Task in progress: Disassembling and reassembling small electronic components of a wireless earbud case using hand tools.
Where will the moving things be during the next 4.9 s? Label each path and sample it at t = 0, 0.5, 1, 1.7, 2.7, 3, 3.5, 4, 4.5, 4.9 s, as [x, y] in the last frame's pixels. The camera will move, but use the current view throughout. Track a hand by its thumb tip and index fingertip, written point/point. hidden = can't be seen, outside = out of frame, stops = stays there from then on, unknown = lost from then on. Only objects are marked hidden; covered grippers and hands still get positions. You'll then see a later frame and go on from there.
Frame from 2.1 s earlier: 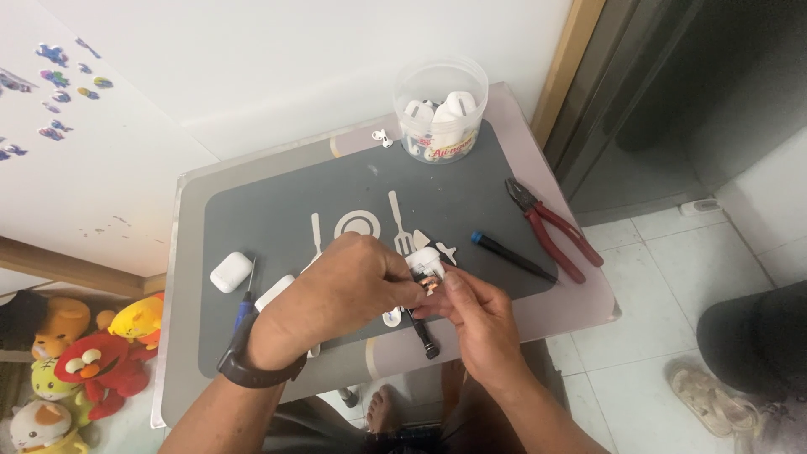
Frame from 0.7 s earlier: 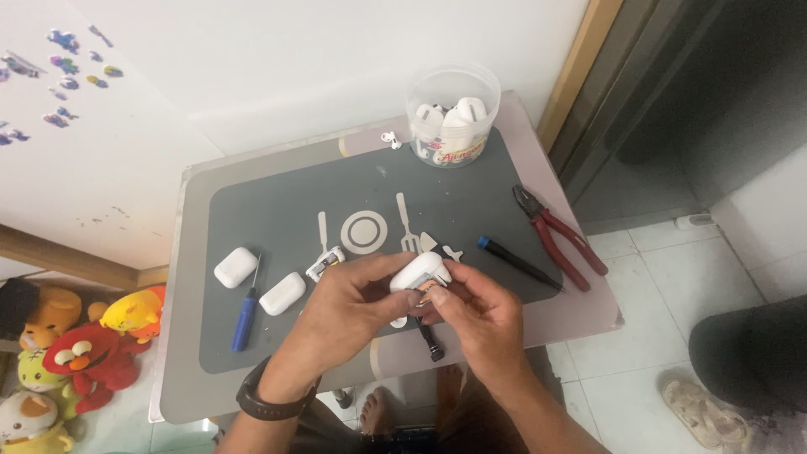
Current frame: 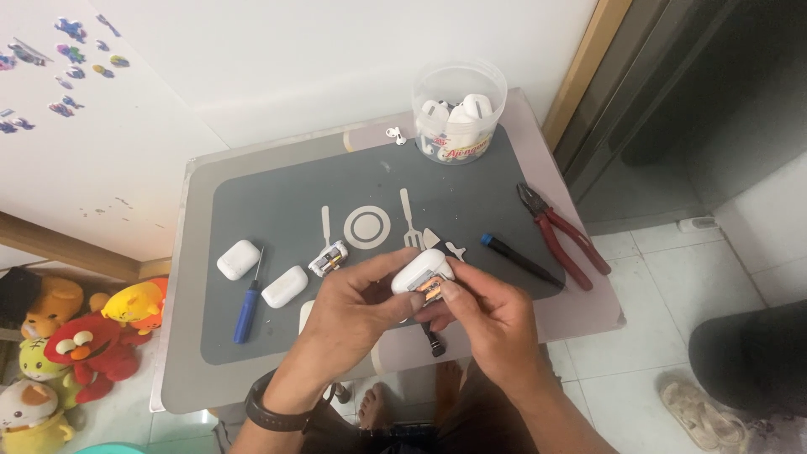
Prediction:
white earbud case inner assembly with lid and copper coil: [424, 277] [422, 279] [423, 285] [407, 287] [402, 284] [407, 285] [399, 291] [395, 294] [403, 293] [406, 283]
left hand: [423, 297]/[431, 254] [428, 300]/[432, 257] [432, 309]/[435, 264] [395, 304]/[397, 253] [393, 301]/[382, 280] [395, 304]/[386, 282] [353, 287]/[354, 288] [362, 295]/[383, 290] [378, 302]/[387, 310] [393, 303]/[391, 276]
right hand: [445, 289]/[433, 257] [451, 289]/[434, 260] [440, 294]/[432, 263] [418, 305]/[414, 271] [411, 307]/[416, 258] [414, 306]/[423, 259] [409, 308]/[407, 263] [404, 316]/[403, 266] [409, 313]/[405, 268] [411, 311]/[420, 260]

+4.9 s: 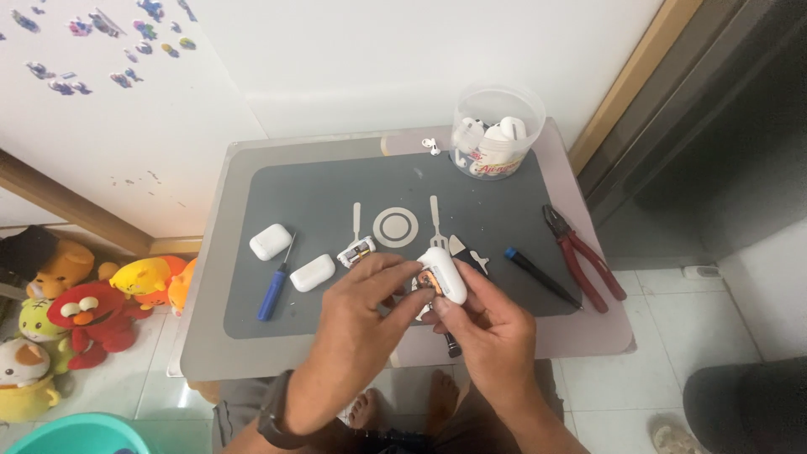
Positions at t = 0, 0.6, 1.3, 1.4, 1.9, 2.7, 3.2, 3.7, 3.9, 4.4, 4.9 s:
white earbud case inner assembly with lid and copper coil: [439, 277] [434, 278] [435, 283] [434, 285] [451, 299] [483, 294] [472, 296] [434, 296] [413, 300] [409, 300] [405, 303]
white hollow earbud case outer shell: [329, 309] [329, 309] [329, 309] [329, 309] [329, 309] [349, 306] [359, 304] [356, 303] [359, 304] [365, 308] [377, 318]
left hand: [427, 293]/[427, 267] [427, 289]/[431, 260] [420, 288]/[434, 277] [421, 289]/[433, 279] [437, 307]/[440, 289] [354, 313]/[339, 288] [352, 301]/[359, 279] [342, 298]/[358, 277] [345, 301]/[358, 278] [355, 316]/[359, 280] [379, 336]/[369, 292]
right hand: [439, 304]/[451, 259] [437, 305]/[444, 261] [437, 306]/[437, 265] [436, 306]/[437, 266] [453, 316]/[456, 285] [478, 304]/[488, 277] [471, 307]/[477, 277] [429, 309]/[435, 277] [411, 315]/[416, 281] [409, 314]/[413, 280] [400, 317]/[413, 282]

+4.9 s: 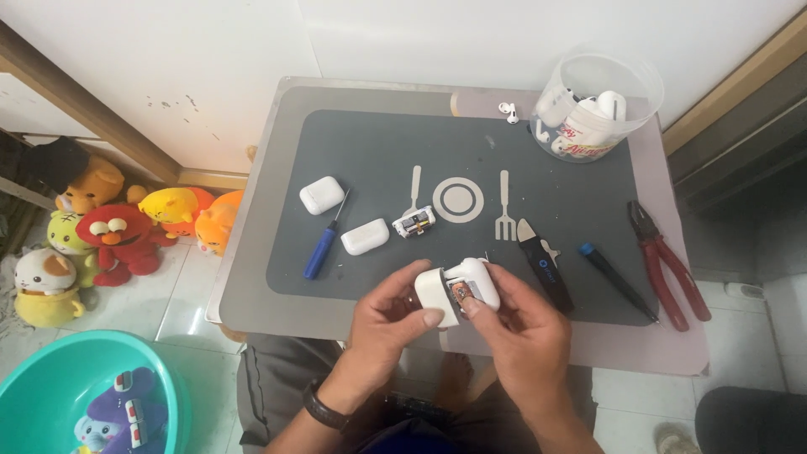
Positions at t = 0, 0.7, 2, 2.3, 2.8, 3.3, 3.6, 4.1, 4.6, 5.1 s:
white earbud case inner assembly with lid and copper coil: [470, 286] [469, 287] [519, 269] [522, 280] [596, 283] [559, 288] [557, 293] stops
white hollow earbud case outer shell: [435, 296] [439, 291] [428, 271] [435, 279] [435, 279] [454, 277] [446, 289] [419, 275] [429, 309] [407, 294]
left hand: [436, 316]/[428, 266] [445, 312]/[435, 260] [431, 274]/[420, 239] [465, 275]/[463, 250] [403, 264]/[393, 243] [447, 292]/[440, 244] [431, 284]/[440, 250] [413, 287]/[409, 244] [443, 326]/[452, 309] [433, 311]/[427, 298]
right hand: [463, 300]/[481, 264] [463, 306]/[479, 271] [514, 284]/[523, 256] [524, 298]/[530, 263] [589, 292]/[609, 265] [552, 295]/[569, 272] [553, 304]/[567, 280] [556, 304]/[574, 283] [556, 306]/[575, 280] [552, 298]/[571, 281]

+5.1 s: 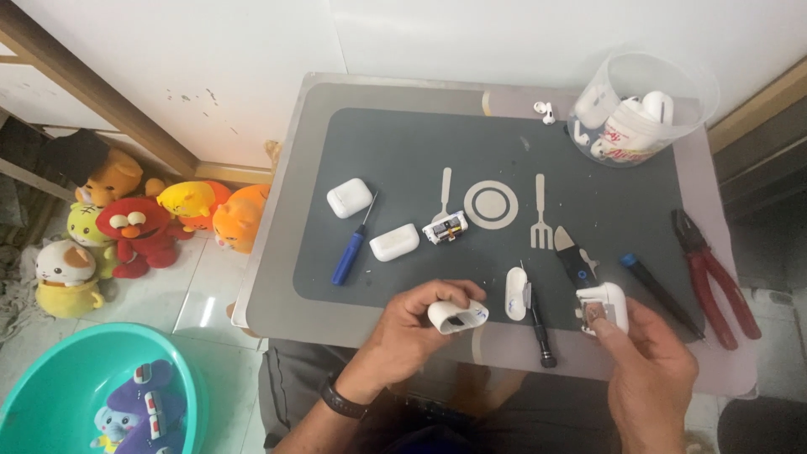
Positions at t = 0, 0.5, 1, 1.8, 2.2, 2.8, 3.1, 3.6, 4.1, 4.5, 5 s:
white earbud case inner assembly with lid and copper coil: [601, 310] [600, 309] [601, 309] [545, 313] [538, 314] [537, 315] [534, 315] [535, 316] [551, 319] stops
white hollow earbud case outer shell: [458, 315] [454, 309] [472, 313] [537, 325] [542, 328] [539, 326] [537, 326] [538, 329] [540, 334] [526, 340] [536, 333]
left hand: [471, 326]/[466, 312] [464, 320]/[456, 309] [468, 318]/[474, 310] [526, 345]/[518, 276] [520, 343]/[519, 275] [521, 340]/[517, 277] [522, 340]/[517, 277] [523, 342]/[519, 280] [521, 347]/[516, 286] [506, 345]/[500, 316] [487, 360]/[492, 314]
right hand: [594, 312]/[614, 294] [595, 319]/[613, 292] [595, 321]/[613, 294] [541, 332]/[545, 294] [535, 336]/[534, 299] [542, 343]/[537, 298] [542, 342]/[532, 299] [533, 339]/[534, 299] [550, 341]/[568, 301] [567, 337]/[576, 297] [563, 339]/[572, 297]

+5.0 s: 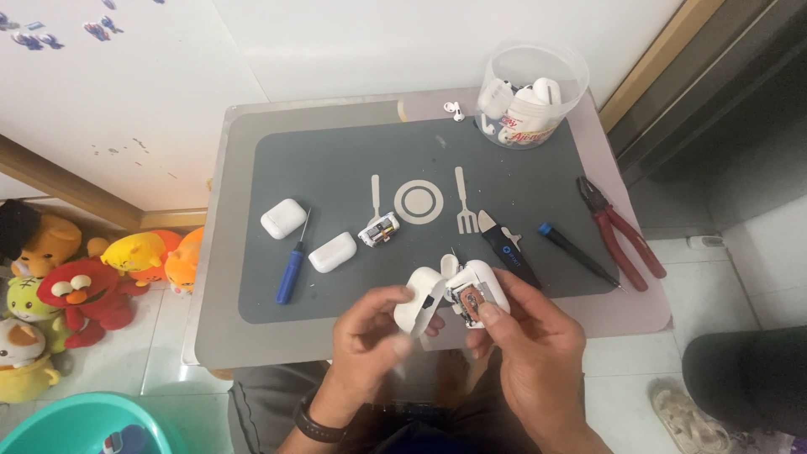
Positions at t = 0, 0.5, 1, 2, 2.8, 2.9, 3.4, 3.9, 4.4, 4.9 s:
white earbud case inner assembly with lid and copper coil: [477, 294] [473, 293] [476, 295] [462, 300] [451, 308] [451, 311] [448, 308] [445, 301] [431, 310] [436, 321]
white hollow earbud case outer shell: [420, 300] [424, 302] [433, 304] [433, 309] [435, 317] [438, 321] [442, 326] [440, 316] [430, 312] [436, 328]
left hand: [412, 340]/[413, 298] [416, 318]/[412, 262] [429, 326]/[419, 268] [442, 338]/[421, 273] [447, 336]/[431, 278] [444, 348]/[435, 279] [433, 335]/[444, 285] [428, 323]/[438, 276] [424, 324]/[406, 264] [422, 329]/[434, 304]
right hand: [484, 309]/[490, 270] [480, 309]/[488, 270] [482, 312]/[492, 274] [461, 321]/[474, 284] [448, 338]/[456, 289] [453, 339]/[453, 291] [450, 336]/[449, 285] [447, 334]/[443, 272] [435, 326]/[435, 299] [466, 301]/[434, 280]

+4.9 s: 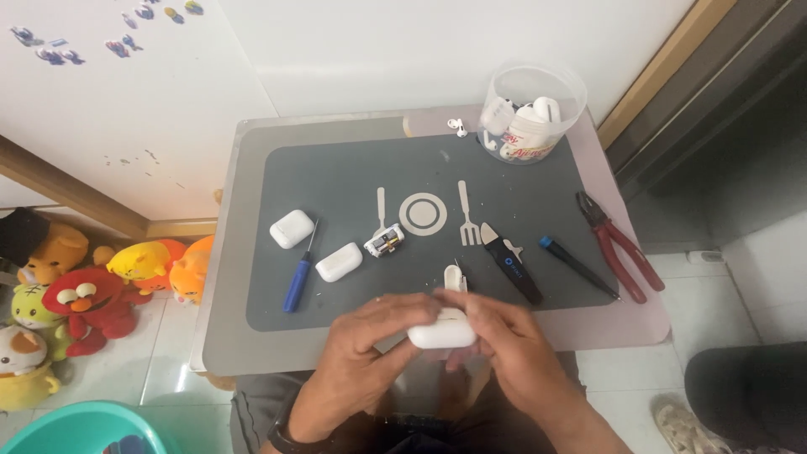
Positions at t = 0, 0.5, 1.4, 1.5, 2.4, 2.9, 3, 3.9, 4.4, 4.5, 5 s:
white earbud case inner assembly with lid and copper coil: [441, 328] [433, 315] [426, 323] [428, 321] [525, 172] hidden hidden hidden hidden hidden hidden
white hollow earbud case outer shell: [441, 334] [433, 312] [448, 329] [448, 326] [524, 176] hidden hidden hidden hidden hidden hidden
earbud case inner module with battery and red circuit board: [383, 240] [383, 240] [383, 240] [383, 240] [383, 240] [383, 240] [383, 240] [414, 293] [409, 287] [414, 290] [414, 294]
black precision screwdriver: [477, 317] [477, 317] [477, 317] [477, 317] [477, 317] [477, 317] [477, 317] [477, 317] [520, 302] [525, 306] [471, 287]
left hand: [428, 335]/[440, 310] [436, 327]/[429, 284] [411, 302]/[421, 282] [421, 308]/[426, 288] [412, 330]/[402, 292] [395, 327]/[396, 317] [396, 320]/[397, 311] [394, 285]/[399, 281] [407, 301]/[402, 278] [405, 299]/[407, 280] [406, 301]/[409, 283]
right hand: [470, 308]/[439, 288] [448, 322]/[445, 298] [456, 344]/[434, 312] [451, 342]/[442, 306] [521, 190]/[535, 180] [573, 191]/[587, 173] [569, 244]/[569, 229] [468, 332]/[495, 311] [528, 319]/[533, 308] [532, 313]/[533, 300] [482, 284]/[491, 260]

